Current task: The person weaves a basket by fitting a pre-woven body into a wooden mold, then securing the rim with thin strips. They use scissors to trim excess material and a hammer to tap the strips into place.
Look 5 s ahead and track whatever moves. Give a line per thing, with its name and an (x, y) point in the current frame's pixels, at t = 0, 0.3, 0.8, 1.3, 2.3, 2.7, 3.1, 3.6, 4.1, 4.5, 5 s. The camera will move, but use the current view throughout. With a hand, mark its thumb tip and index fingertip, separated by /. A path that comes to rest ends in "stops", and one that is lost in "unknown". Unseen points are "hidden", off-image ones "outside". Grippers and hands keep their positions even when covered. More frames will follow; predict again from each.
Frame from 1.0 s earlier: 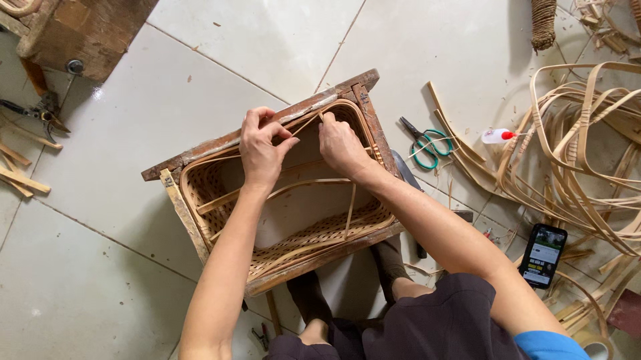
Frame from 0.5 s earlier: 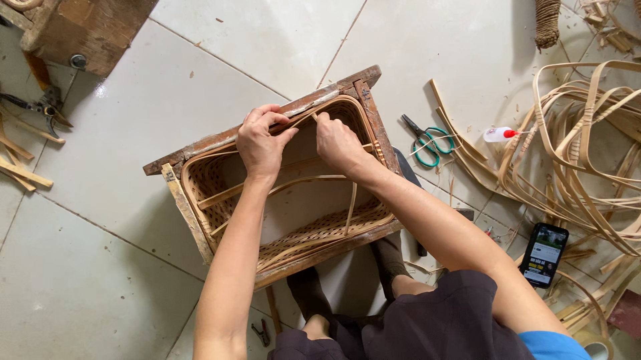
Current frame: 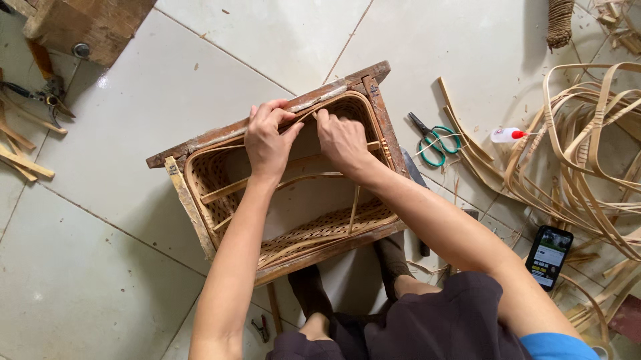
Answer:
thin rattan rib strip: (357, 192) (360, 210) stops
wider rattan rib strip: (457, 120) (457, 120) (457, 120) (447, 92) (332, 198) (336, 198) (335, 197) (336, 197) (335, 192) (328, 178) (328, 178)
long rattan rim strip: (284, 125) (272, 144) (272, 144) (272, 144) (272, 144) (272, 144) (286, 135) (284, 134) (275, 133) (266, 139) (260, 135)
left hand: (297, 123)/(291, 117) (323, 244)/(308, 224) (312, 267)/(307, 241) (313, 273)/(304, 250) (329, 264)/(317, 246) (296, 172)/(287, 158) (282, 136)/(278, 120) (283, 134)/(279, 121) (283, 132)/(282, 123) (262, 143)/(257, 132) (262, 142)/(260, 134)
right hand: (325, 121)/(328, 123) (326, 177)/(320, 161) (339, 249)/(323, 236) (436, 95)/(443, 83) (313, 125)/(311, 128) (312, 130)/(316, 132) (314, 137)/(316, 128) (315, 139)/(315, 126) (309, 140)/(310, 136) (288, 140)/(280, 106) (280, 125)/(264, 104)

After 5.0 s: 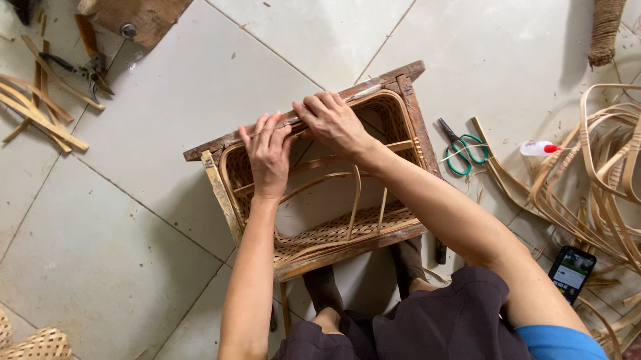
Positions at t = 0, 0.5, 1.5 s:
right hand: (310, 122)/(297, 99) (304, 130)/(297, 100) (390, 100)/(382, 84)

